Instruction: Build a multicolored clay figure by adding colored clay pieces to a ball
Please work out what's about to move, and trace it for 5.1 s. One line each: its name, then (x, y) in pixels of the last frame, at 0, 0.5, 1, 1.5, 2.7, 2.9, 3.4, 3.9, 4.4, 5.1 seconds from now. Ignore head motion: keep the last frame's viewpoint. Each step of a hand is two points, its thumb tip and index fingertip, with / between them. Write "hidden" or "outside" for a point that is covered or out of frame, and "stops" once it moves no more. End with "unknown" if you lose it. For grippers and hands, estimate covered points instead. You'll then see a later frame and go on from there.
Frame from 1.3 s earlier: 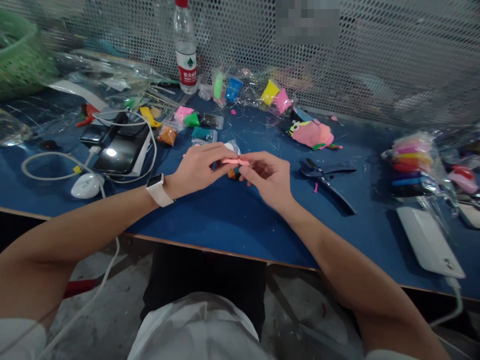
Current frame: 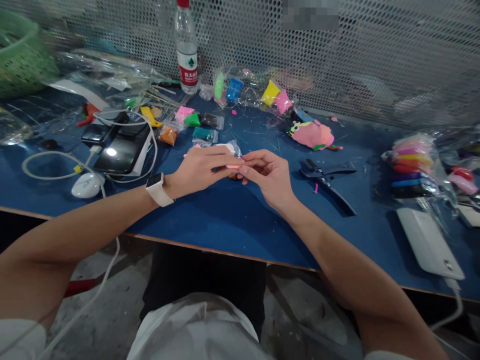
salmon-pink clay strip: (234, 166) (241, 154) (255, 149) (239, 157) (240, 160) stops
left hand: (239, 169)/(243, 164) (235, 164)/(241, 151) (234, 181)/(242, 153) (238, 162)/(243, 151) (247, 164)/(239, 167) (247, 165)/(236, 170) (247, 164)/(238, 168) (248, 164)/(237, 167) (249, 164)/(239, 168) (249, 167)/(237, 174)
right hand: (236, 170)/(242, 160) (246, 158)/(252, 154) (257, 149)/(264, 150) (244, 156)/(249, 160) (240, 162)/(247, 161) (240, 162)/(247, 159) (238, 164)/(245, 163) (236, 166)/(243, 162) (239, 161)/(238, 161) (239, 162)/(238, 163)

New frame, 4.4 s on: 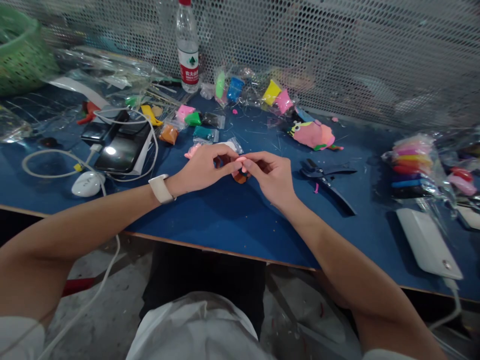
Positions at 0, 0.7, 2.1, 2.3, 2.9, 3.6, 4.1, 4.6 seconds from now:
left hand: (250, 164)/(240, 168) (250, 167)/(238, 174) (252, 171)/(241, 176) (252, 172)/(242, 177) (253, 172)/(241, 179) (250, 175)/(241, 180) (249, 168)/(239, 174) (247, 162)/(239, 162)

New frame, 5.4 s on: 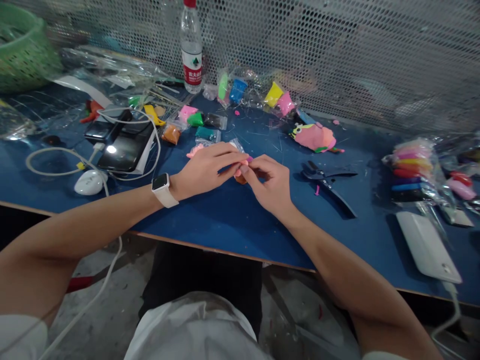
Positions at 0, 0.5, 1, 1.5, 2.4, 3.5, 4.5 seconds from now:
salmon-pink clay strip: (241, 168) (242, 171) (241, 169) (242, 171) (241, 164) (242, 193) (239, 191)
left hand: (240, 164)/(249, 160) (238, 164)/(249, 161) (238, 166)/(248, 163) (238, 168)/(248, 164) (244, 168)/(243, 163) (235, 191)/(240, 194) (235, 187)/(237, 189)
right hand: (237, 165)/(238, 175) (242, 160)/(240, 176) (240, 162)/(238, 176) (241, 163)/(239, 177) (241, 167)/(240, 167) (250, 192)/(244, 195) (251, 188)/(244, 192)

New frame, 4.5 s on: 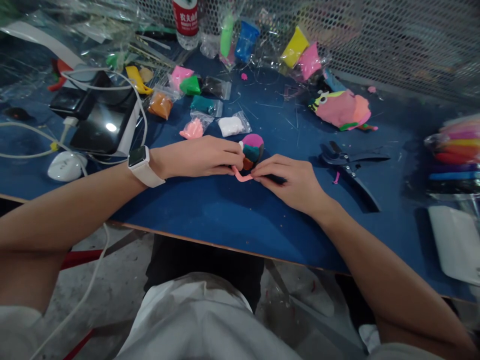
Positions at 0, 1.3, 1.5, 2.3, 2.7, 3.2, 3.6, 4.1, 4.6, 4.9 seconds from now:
left hand: (237, 173)/(240, 176) (238, 163)/(236, 167) (236, 165)/(232, 168) (239, 165)/(263, 142) (238, 164)/(260, 142) (249, 171)/(261, 143) (250, 169)/(260, 144) (241, 160)/(246, 160) (231, 169)/(237, 177) (230, 176)/(235, 180)
right hand: (257, 175)/(248, 180) (259, 168)/(254, 172) (258, 168)/(253, 173) (248, 171)/(250, 170) (256, 166)/(255, 168) (248, 170)/(256, 169) (249, 167)/(255, 167) (257, 173)/(245, 176) (256, 181)/(240, 181) (259, 179)/(242, 179)

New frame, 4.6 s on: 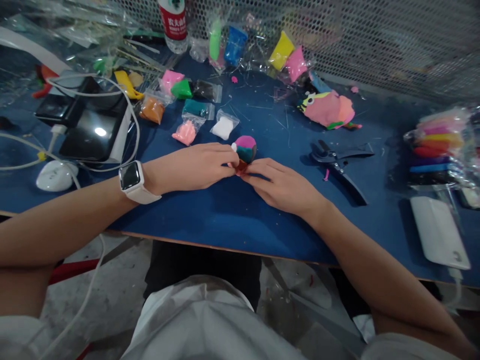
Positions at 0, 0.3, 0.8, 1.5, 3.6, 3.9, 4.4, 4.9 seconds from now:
left hand: (226, 171)/(232, 178) (225, 178)/(230, 182) (216, 164)/(220, 173) (219, 163)/(222, 167) unknown
right hand: (251, 181)/(235, 182) (253, 179)/(237, 180) (255, 176)/(243, 178) (256, 168)/(250, 170) (252, 179)/(240, 180) (249, 181)/(235, 181) (249, 181)/(235, 180) (249, 179)/(232, 174)

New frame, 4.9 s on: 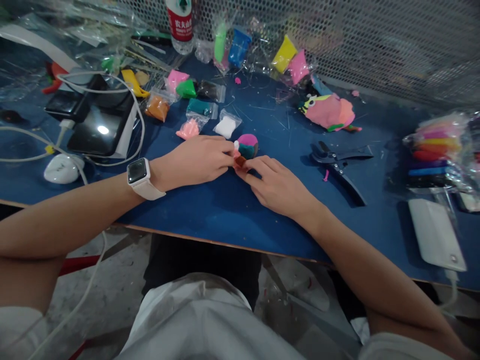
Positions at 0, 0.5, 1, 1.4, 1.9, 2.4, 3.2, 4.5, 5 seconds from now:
salmon-pink clay strip: (239, 169) (241, 171) (243, 172) (241, 170) (244, 158) (238, 148) (234, 162) (238, 154) (231, 164)
multicolored clay figure: (247, 149) (247, 149) (247, 149) (245, 152) (261, 150) (260, 150) (256, 161) (257, 158) (253, 165)
left hand: (229, 162)/(230, 168) (227, 165)/(233, 172) (233, 170)/(232, 176) (231, 164)/(249, 140) (245, 170)/(258, 130) (255, 149)/(244, 154) (255, 151)/(246, 161) (258, 148)/(241, 162) (253, 149)/(246, 155)
right hand: (249, 178)/(234, 172) (255, 174)/(243, 172) (255, 174)/(245, 175) (263, 161)/(250, 131) (262, 161)/(257, 132) (252, 171)/(260, 139) (246, 181)/(257, 150) (252, 186)/(256, 147) (245, 189)/(250, 152)

